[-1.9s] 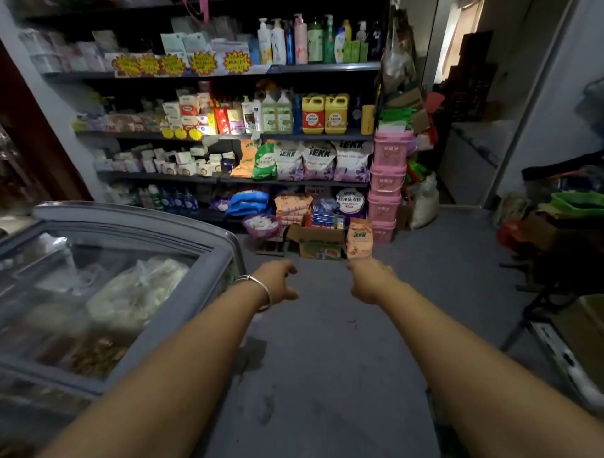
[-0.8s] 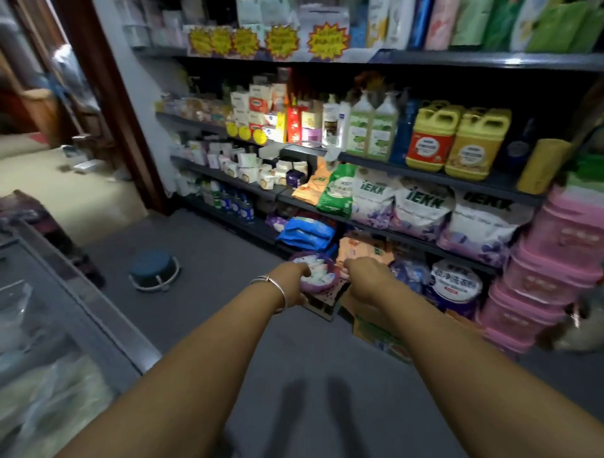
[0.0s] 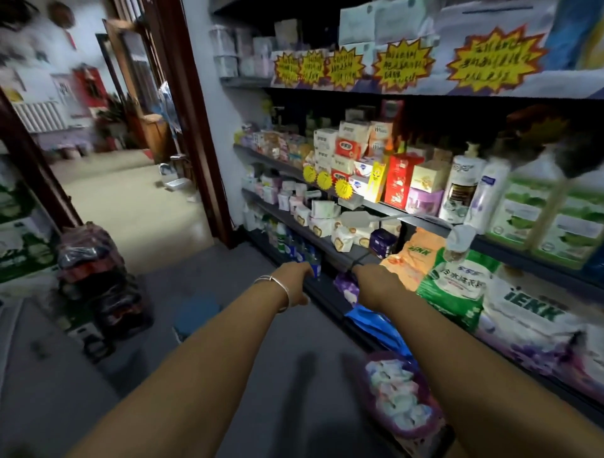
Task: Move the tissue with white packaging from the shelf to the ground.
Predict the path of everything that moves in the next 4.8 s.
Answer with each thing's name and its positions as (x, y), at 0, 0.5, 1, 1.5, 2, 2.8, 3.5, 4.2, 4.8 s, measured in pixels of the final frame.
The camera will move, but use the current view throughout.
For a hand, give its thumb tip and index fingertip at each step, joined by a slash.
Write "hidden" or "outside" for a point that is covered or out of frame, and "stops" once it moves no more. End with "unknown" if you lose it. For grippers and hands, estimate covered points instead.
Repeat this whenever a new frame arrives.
white tissue pack with gold emblem: (322, 227) (322, 227) (322, 227) (322, 227) (322, 227) (291, 212) (282, 221) (284, 229) (276, 265)
white tissue pack with gold emblem: (343, 239) (343, 239) (343, 239) (343, 239) (343, 239) (343, 239) (343, 239) (332, 234) (292, 274)
left hand: (309, 299)/(311, 271) (277, 229)/(279, 216) (263, 206)/(269, 199) (269, 192)/(277, 187) (278, 193)/(288, 189) (300, 220)/(313, 209) (294, 229)/(302, 224) (297, 237)/(304, 231) (279, 272)/(291, 265)
right hand: (362, 291)/(357, 278) (304, 226)/(304, 221) (285, 206)/(289, 203) (286, 196)/(289, 194) (291, 198)/(297, 198) (310, 214)/(315, 218) (328, 234)/(337, 226) (329, 239)/(338, 229) (293, 279)/(302, 272)

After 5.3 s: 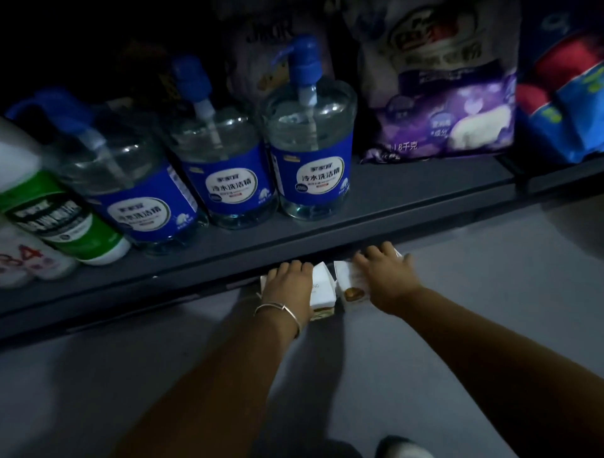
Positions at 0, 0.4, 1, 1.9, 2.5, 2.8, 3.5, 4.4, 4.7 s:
white tissue pack with gold emblem: (316, 291) (317, 291) (305, 300) stops
left hand: (309, 303)/(309, 267) (308, 293)/(310, 260) (290, 125)/(296, 89) unknown
right hand: (370, 289)/(354, 254) (362, 295)/(342, 252) (388, 67)/(373, 55) outside outside outside unknown

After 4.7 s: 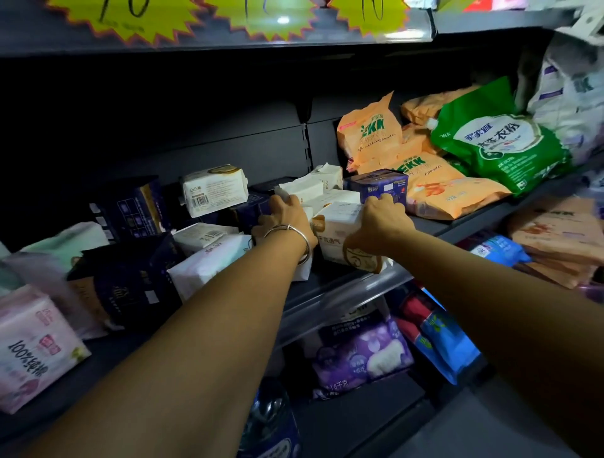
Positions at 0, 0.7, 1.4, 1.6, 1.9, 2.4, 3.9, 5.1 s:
white tissue pack with gold emblem: (347, 236) (404, 343) outside outside outside outside stops
white tissue pack with gold emblem: (304, 260) (303, 337) outside outside outside outside stops
white tissue pack with gold emblem: (335, 198) (335, 198) (335, 198) (335, 198) (335, 198) (335, 198) (328, 224) (350, 222)
white tissue pack with gold emblem: (300, 189) (300, 189) hidden hidden hidden hidden (315, 183) (326, 167)
left hand: (315, 233)/(286, 191) (313, 350)/(274, 295) outside outside outside outside (306, 191)/(302, 172) (322, 191)/(298, 147)
right hand: (343, 240)/(367, 204) (427, 368)/(414, 292) outside outside outside outside (338, 220)/(313, 190) (359, 229)/(329, 186)

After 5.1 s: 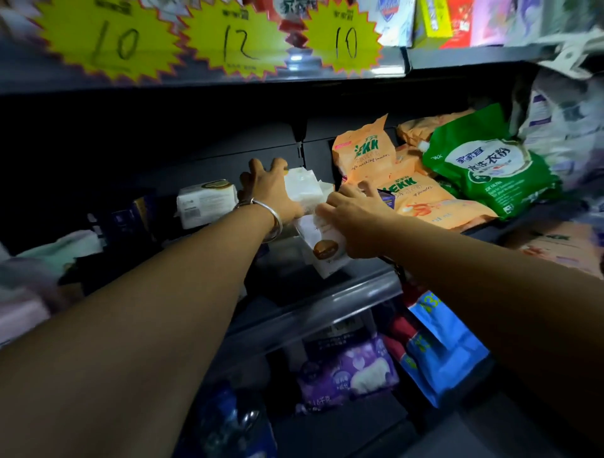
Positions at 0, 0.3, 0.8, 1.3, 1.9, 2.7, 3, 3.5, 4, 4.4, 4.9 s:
white tissue pack with gold emblem: (326, 241) (334, 297) outside outside outside stops
white tissue pack with gold emblem: (302, 189) (290, 244) outside outside outside outside stops
white tissue pack with gold emblem: (207, 203) (207, 203) (207, 203) (207, 203) (207, 203) (207, 203) (207, 203) (207, 203) (198, 204) (203, 197) (253, 188)
white tissue pack with gold emblem: (193, 246) (193, 246) (193, 246) (193, 246) (193, 246) (193, 246) (193, 246) (193, 246) (206, 248) (208, 248) (216, 220)
left hand: (303, 210)/(283, 167) (288, 254)/(269, 182) outside/(247, 390) outside outside (183, 402)/(185, 357) (176, 274)/(188, 252) (182, 237)/(207, 218) (189, 268)/(223, 237) (189, 268)/(217, 240) (215, 240)/(223, 200)
right hand: (336, 248)/(310, 205) (357, 309)/(320, 245) outside outside outside (232, 375)/(228, 334) (234, 279)/(230, 255) (234, 219)/(223, 194) (212, 225)/(203, 174) (216, 208)/(215, 178) (262, 205)/(271, 172)

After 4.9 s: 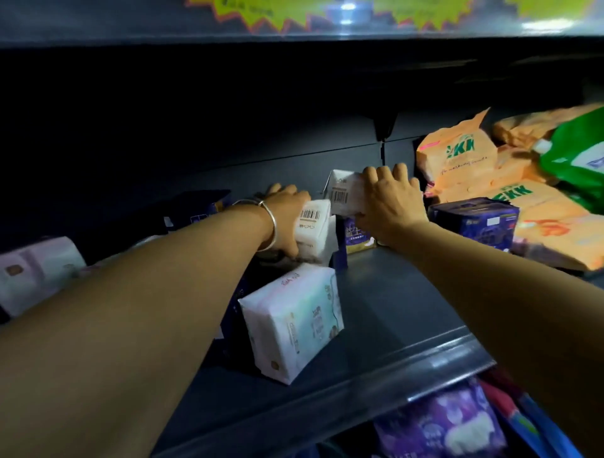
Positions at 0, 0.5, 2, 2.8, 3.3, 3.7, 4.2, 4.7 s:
white tissue pack with gold emblem: (351, 194) (469, 215) outside outside hidden hidden hidden hidden
white tissue pack with gold emblem: (310, 231) (379, 223) outside outside hidden hidden hidden hidden
white tissue pack with gold emblem: (400, 213) (400, 213) (400, 213) (400, 213) (400, 213) (394, 215) (385, 226) (376, 226)
left hand: (301, 254)/(309, 206) (361, 258)/(354, 163) outside outside (417, 321)/(408, 286) (399, 262)/(390, 235) (384, 240)/(375, 221) (368, 245)/(360, 220)
right hand: (356, 213)/(367, 174) (445, 232)/(491, 180) outside outside (436, 308)/(427, 269) (405, 231)/(403, 212) (394, 208)/(391, 192) (373, 237)/(373, 194)

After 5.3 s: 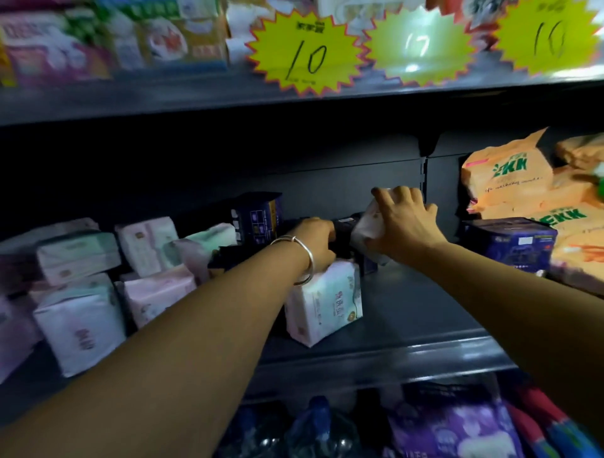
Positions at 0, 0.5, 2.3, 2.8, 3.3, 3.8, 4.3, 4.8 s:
white tissue pack with gold emblem: (373, 231) (332, 214) (338, 209) (334, 209) (334, 210) (338, 198) (318, 222) (334, 202)
white tissue pack with gold emblem: hidden hidden hidden hidden hidden (272, 235) (285, 240) (282, 221)
left hand: (334, 248)/(333, 232) (285, 235)/(284, 219) unknown
right hand: (360, 235)/(374, 186) (312, 221)/(331, 173) (334, 221)/(359, 188) (328, 220)/(350, 186) (329, 225)/(350, 188) (332, 212)/(358, 175) (317, 233)/(335, 193) (330, 214)/(357, 174)

